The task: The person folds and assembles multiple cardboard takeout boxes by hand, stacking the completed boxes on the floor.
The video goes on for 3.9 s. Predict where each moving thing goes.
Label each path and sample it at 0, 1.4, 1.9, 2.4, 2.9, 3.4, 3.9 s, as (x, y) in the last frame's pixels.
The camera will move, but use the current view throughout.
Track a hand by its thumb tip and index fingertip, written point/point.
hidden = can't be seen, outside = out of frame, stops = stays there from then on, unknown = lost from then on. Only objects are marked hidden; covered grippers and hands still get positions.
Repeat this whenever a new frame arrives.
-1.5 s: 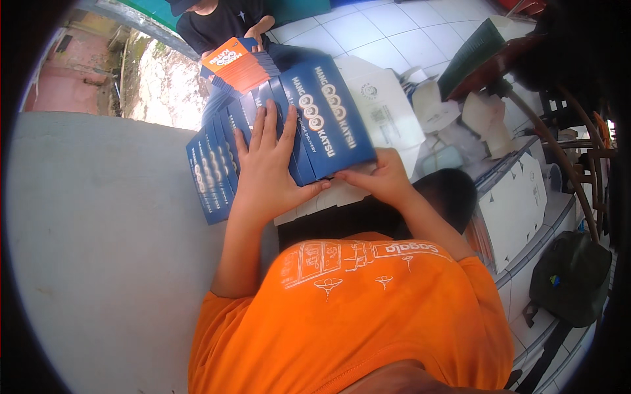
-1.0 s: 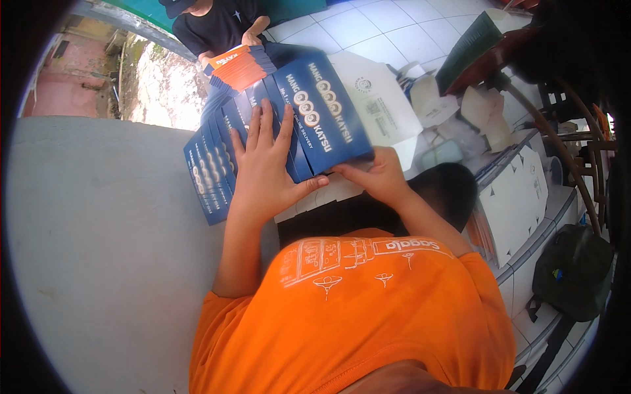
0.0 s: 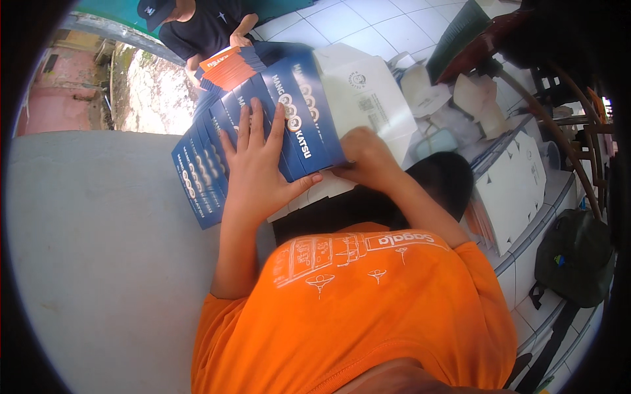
stack of nested blue takeout boxes: (242, 158) (245, 152) (253, 153) (270, 177) (269, 175) (266, 180) (266, 169)
blue takeout box with white lid: (320, 110) (332, 116) (348, 127) (362, 151) (353, 157) (335, 163) (329, 150)
left hand: (318, 176)/(281, 105) (322, 182)/(288, 107) (340, 196)/(297, 114) (317, 145)/(286, 98) (308, 144)/(290, 101) (295, 146)/(280, 109) (294, 141)/(277, 105)
right hand: (337, 169)/(340, 159) (322, 81)/(305, 57) (324, 88)/(310, 75) (335, 110)/(323, 96) (325, 119)/(312, 108) (306, 116)/(300, 101) (311, 108)/(303, 103)

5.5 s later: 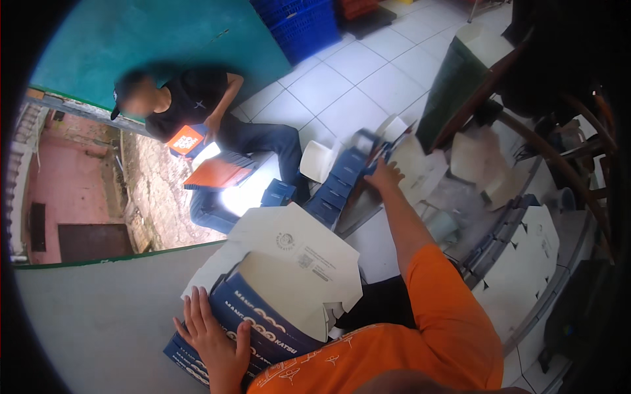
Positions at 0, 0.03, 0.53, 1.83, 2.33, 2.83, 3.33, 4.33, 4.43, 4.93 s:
stack of nested blue takeout boxes: (246, 335) (246, 335) (243, 332) (247, 305) (250, 302) (255, 307) (255, 307) (254, 307) (246, 310) (250, 312)
blue takeout box with white lid: (274, 294) (273, 295) (270, 291) (276, 267) (283, 265) hidden hidden hidden hidden hidden
blue takeout box with white lid: (392, 160) (392, 160) (390, 159) (391, 211) (433, 179) (321, 271) (316, 263) (318, 276) (313, 278) (343, 272)
left hand: (247, 318)/(200, 290) (246, 320)/(199, 292) (242, 314)/(196, 288) (249, 285)/(210, 257) (247, 279)/(209, 252) (259, 281)/(219, 251) unknown
right hand: (366, 173)/(381, 152) (365, 172)/(381, 150) (373, 172)/(383, 159) (368, 227)/(367, 226) (425, 177)/(421, 164) (317, 261)/(306, 244) (308, 252)/(304, 238) (306, 260)/(294, 237) (299, 262)/(290, 238) (385, 303)/(371, 262)

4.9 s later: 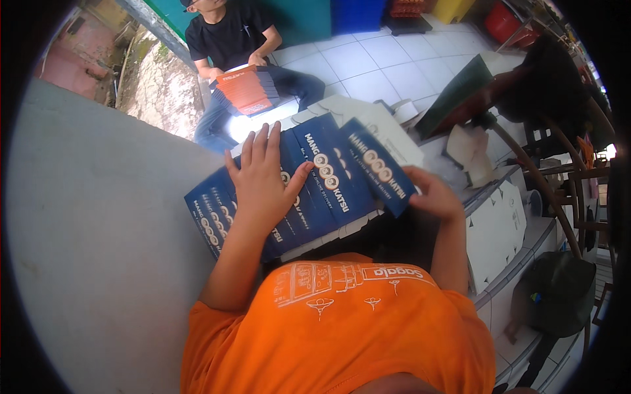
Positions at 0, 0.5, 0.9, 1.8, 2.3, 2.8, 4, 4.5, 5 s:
blue takeout box with white lid: hidden hidden (332, 156) (328, 158) (331, 163) (332, 157) (317, 154) (324, 155) hidden
blue takeout box with white lid: (381, 164) (357, 147) (441, 112) (383, 114) (424, 118) (508, 237) stops
left hand: (308, 163)/(274, 124) (305, 160)/(277, 121) (297, 158)/(274, 122) (296, 157)/(272, 120) (294, 161)/(275, 124) (296, 156)/(273, 120) unknown
right hand: (410, 194)/(394, 170) (372, 194)/(363, 170) (427, 153)/(427, 131) (372, 128)/(374, 120) (427, 127)/(419, 124) (484, 221)/(499, 216) (341, 210)/(343, 190) (342, 213)/(349, 205) (340, 216)/(337, 208)

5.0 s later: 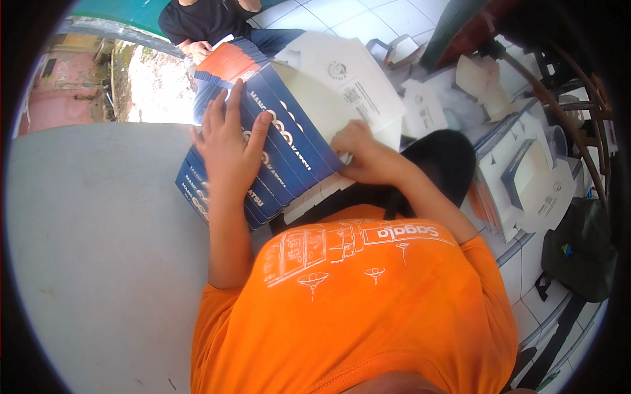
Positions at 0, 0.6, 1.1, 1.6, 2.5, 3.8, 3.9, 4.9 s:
stack of nested blue takeout boxes: (261, 150) (262, 156) (262, 156) (267, 157) (284, 152) (283, 147) stops
blue takeout box with white lid: (528, 177) (528, 177) (528, 177) (528, 177) (381, 98) (368, 96) stops
left hand: (269, 112)/(236, 83) (282, 116)/(239, 89) (289, 119)/(247, 90) (279, 128)/(232, 99) (340, 124)/(283, 77) (312, 125)/(258, 70) (312, 125)/(258, 71) unknown
right hand: (342, 166)/(336, 159) (289, 83)/(279, 69) (284, 88)/(276, 80) (421, 86)/(439, 66) (390, 137)/(385, 127) (398, 151)/(378, 128) (393, 153)/(375, 132) (383, 173)/(376, 158)

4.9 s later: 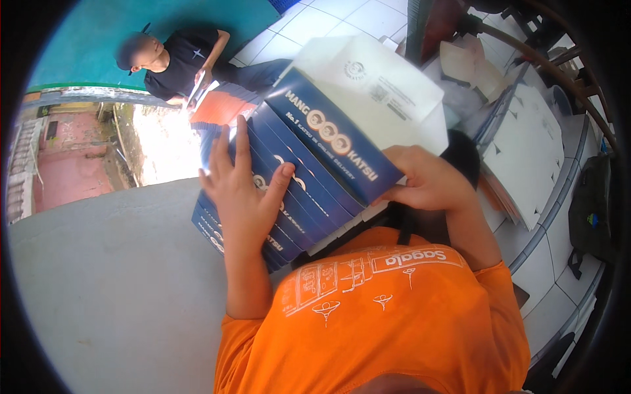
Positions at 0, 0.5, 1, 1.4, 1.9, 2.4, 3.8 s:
stack of nested blue takeout boxes: (275, 190) (275, 188) (275, 193) (276, 191) (274, 191) (279, 179) (275, 172)
blue takeout box with white lid: (340, 128) (352, 117) (386, 108) (358, 121) (360, 109) (327, 132) (311, 123)
right hand: (380, 199)/(369, 185) (395, 175)/(374, 155) (420, 172)/(402, 129) (387, 177)/(378, 152) (404, 161)/(391, 137) (368, 166)/(363, 156) (368, 151)/(361, 142)

